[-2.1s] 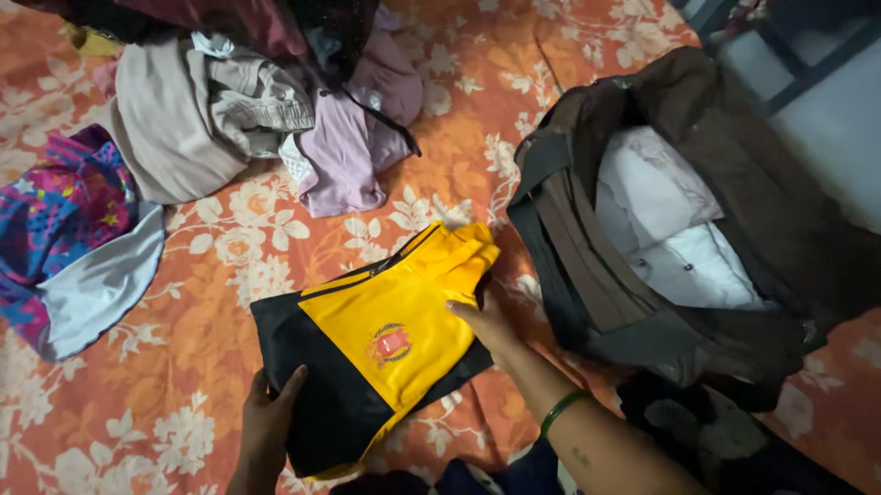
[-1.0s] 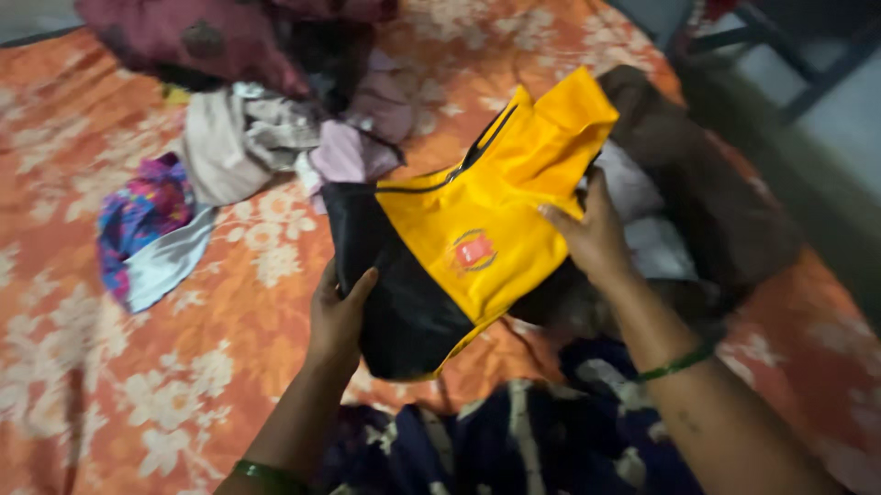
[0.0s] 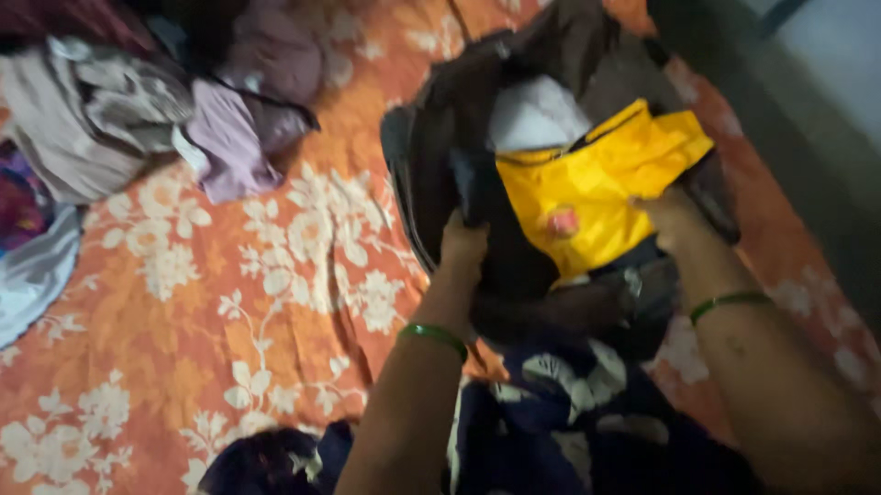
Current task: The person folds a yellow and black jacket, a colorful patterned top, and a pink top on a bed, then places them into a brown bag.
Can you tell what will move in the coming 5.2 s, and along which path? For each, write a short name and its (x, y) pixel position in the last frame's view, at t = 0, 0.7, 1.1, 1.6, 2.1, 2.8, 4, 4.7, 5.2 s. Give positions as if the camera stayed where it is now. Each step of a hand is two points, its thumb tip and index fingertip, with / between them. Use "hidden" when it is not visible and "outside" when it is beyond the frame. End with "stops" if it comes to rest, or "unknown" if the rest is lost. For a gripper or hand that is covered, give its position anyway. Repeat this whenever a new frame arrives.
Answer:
yellow and black jacket: (564, 203) (571, 204) (575, 198) (583, 198) (571, 201) stops
brown bag: (551, 179) (553, 191) (558, 195) (556, 190) (546, 186) (548, 187) (562, 173) (575, 171) (578, 183)
left hand: (488, 223)/(476, 206) (536, 262)/(491, 232) (492, 261)/(472, 248) (523, 246)/(486, 237) (549, 272)/(543, 244) (574, 284)/(582, 268) (517, 231)/(501, 182) (501, 252)/(487, 240) (361, 294)/(350, 254)
right hand: (625, 198)/(629, 178) (622, 230)/(677, 184) (666, 224)/(683, 201) (541, 264)/(526, 223) (560, 243)/(561, 228) (690, 178)/(697, 159) (554, 213)/(578, 159) (514, 234)/(501, 213) (380, 273)/(370, 237)

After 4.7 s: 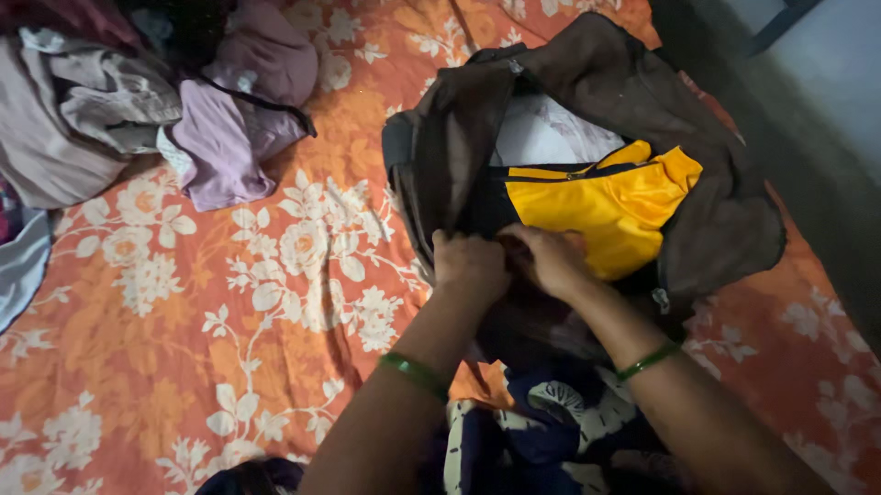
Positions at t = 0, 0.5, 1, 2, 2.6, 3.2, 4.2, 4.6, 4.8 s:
colorful blue and pink patterned top: (16, 254) (16, 254) (16, 254) (16, 254) outside (180, 339) (226, 328) (239, 321) (245, 327)
pink top: (227, 138) (227, 138) (227, 138) (227, 138) (227, 138) (193, 177) (126, 203) stops
brown bag: (578, 186) (560, 195) stops
left hand: (504, 276)/(490, 261) (356, 321)/(345, 279) (174, 346)/(146, 318) (162, 343)/(139, 318) (71, 298)/(57, 311) (233, 407)/(225, 381) (248, 415)/(251, 386) (223, 390)/(214, 386) (180, 405)/(173, 411)
right hand: (518, 255)/(504, 233) (377, 303)/(368, 265) (284, 306)/(280, 274) (238, 331)/(227, 278) (229, 341)/(226, 285) (253, 297)/(227, 243) (332, 338)/(335, 318) (310, 354)/(293, 312) (347, 320)/(341, 313)

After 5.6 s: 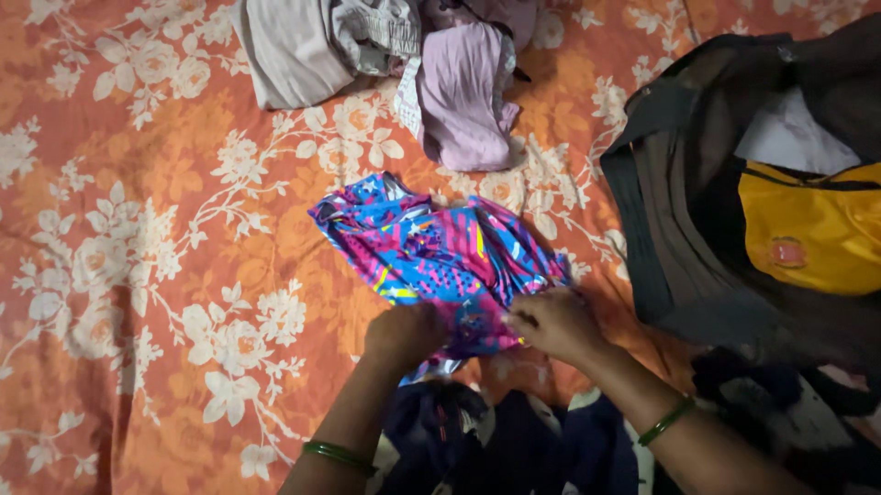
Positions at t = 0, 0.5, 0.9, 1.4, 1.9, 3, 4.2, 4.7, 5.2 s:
colorful blue and pink patterned top: (443, 268) (446, 272) (441, 278) (452, 279) (441, 280) (455, 254) (458, 264) (456, 263) (450, 254)
left hand: (435, 318)/(429, 318) (418, 260)/(417, 245) (402, 267)/(396, 238) (356, 282)/(360, 280) (341, 286)/(353, 285) (295, 161)/(309, 163) (354, 307)/(354, 322) (361, 282)/(364, 288) (320, 267)/(330, 266)
right hand: (505, 320)/(514, 319) (498, 307)/(498, 300) (457, 282)/(449, 252) (572, 282)/(576, 270) (505, 249)/(507, 227) (606, 113)/(594, 109) (575, 274)/(578, 287) (556, 226)/(548, 228) (547, 221)/(542, 224)

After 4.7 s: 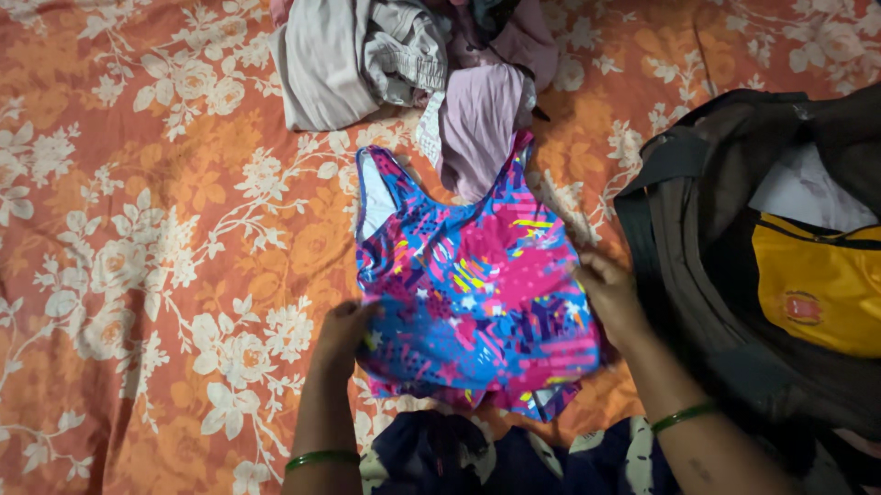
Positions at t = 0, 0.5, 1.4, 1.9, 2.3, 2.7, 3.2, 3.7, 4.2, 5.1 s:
colorful blue and pink patterned top: (471, 296) (465, 286) (465, 291) (470, 286) (480, 273) (509, 252) (509, 226) (488, 225) (483, 273) (489, 276)
left hand: (375, 305)/(377, 311) (338, 288)/(347, 288) (370, 299)/(378, 301) (395, 291)/(397, 287) (379, 278)/(356, 238) (379, 257)/(383, 215) (298, 196)/(298, 173) (276, 198)/(280, 184) (310, 190)/(321, 194) (493, 239)/(492, 237)
right hand: (570, 266)/(561, 266) (561, 260)/(555, 262) (566, 281)/(555, 256) (566, 307)/(566, 259) (599, 256)/(602, 215) (634, 220)/(632, 166) (687, 160)/(705, 136) (693, 188)/(711, 163) (640, 161)/(647, 152) (510, 220)/(516, 219)

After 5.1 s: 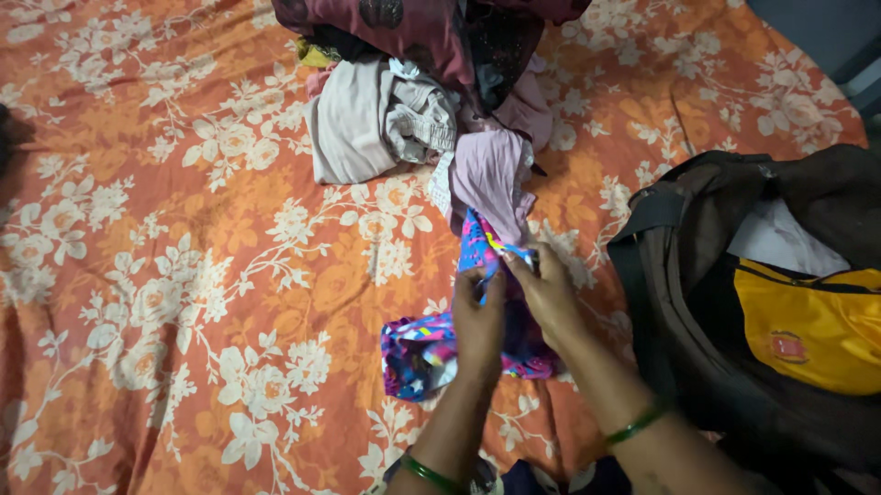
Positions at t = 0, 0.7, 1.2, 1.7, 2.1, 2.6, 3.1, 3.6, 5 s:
colorful blue and pink patterned top: (489, 309) (564, 313) (529, 277) (465, 262) (483, 355) (481, 364) (502, 326) (448, 295) (439, 350)
left hand: (491, 275)/(491, 274) (488, 274)/(489, 229) (463, 221)/(470, 205) (457, 316)/(473, 294) (517, 456)/(526, 423) (461, 339)/(480, 315) (414, 290)/(409, 282) (287, 254)/(286, 251) (393, 400)/(387, 372)
right hand: (507, 258)/(512, 257) (644, 288)/(627, 249) (595, 210)/(596, 186) (573, 270)/(566, 251) (595, 385)/(579, 382) (524, 381)/(525, 354) (562, 337)/(563, 312) (605, 277)/(600, 256) (538, 372)/(534, 348)

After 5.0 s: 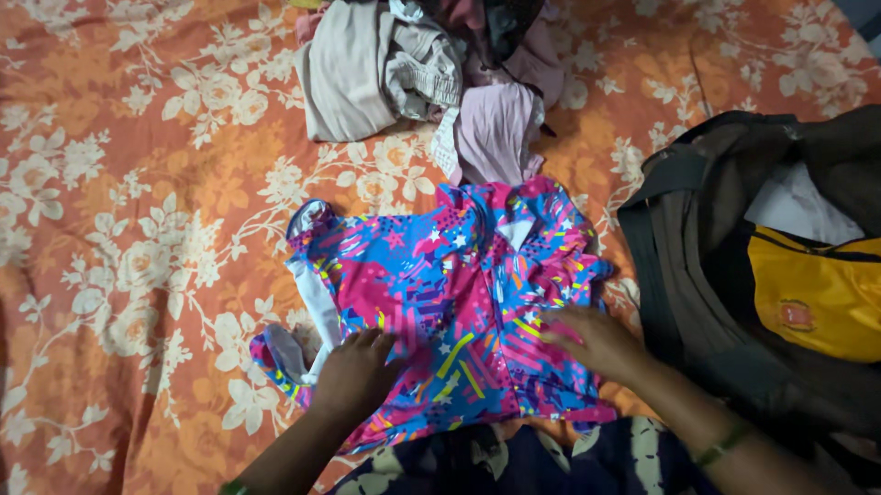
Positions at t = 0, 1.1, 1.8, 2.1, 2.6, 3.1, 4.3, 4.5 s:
colorful blue and pink patterned top: (447, 316) (442, 311) (434, 308) (434, 314) (443, 325) (435, 229) (430, 319) (430, 320)
left hand: (399, 365)/(393, 338) (373, 281)/(350, 253) (368, 282)/(345, 255) (366, 285)/(345, 259) (328, 256)/(334, 229) (237, 142)/(237, 133) (403, 324)/(392, 287) (393, 313)/(382, 277)
right hand: (548, 341)/(544, 317) (490, 185)/(492, 183) (463, 202)/(444, 190) (476, 226)/(459, 207) (519, 251)/(514, 224) (599, 139)/(612, 121) (483, 339)/(483, 297) (529, 304)/(530, 286)

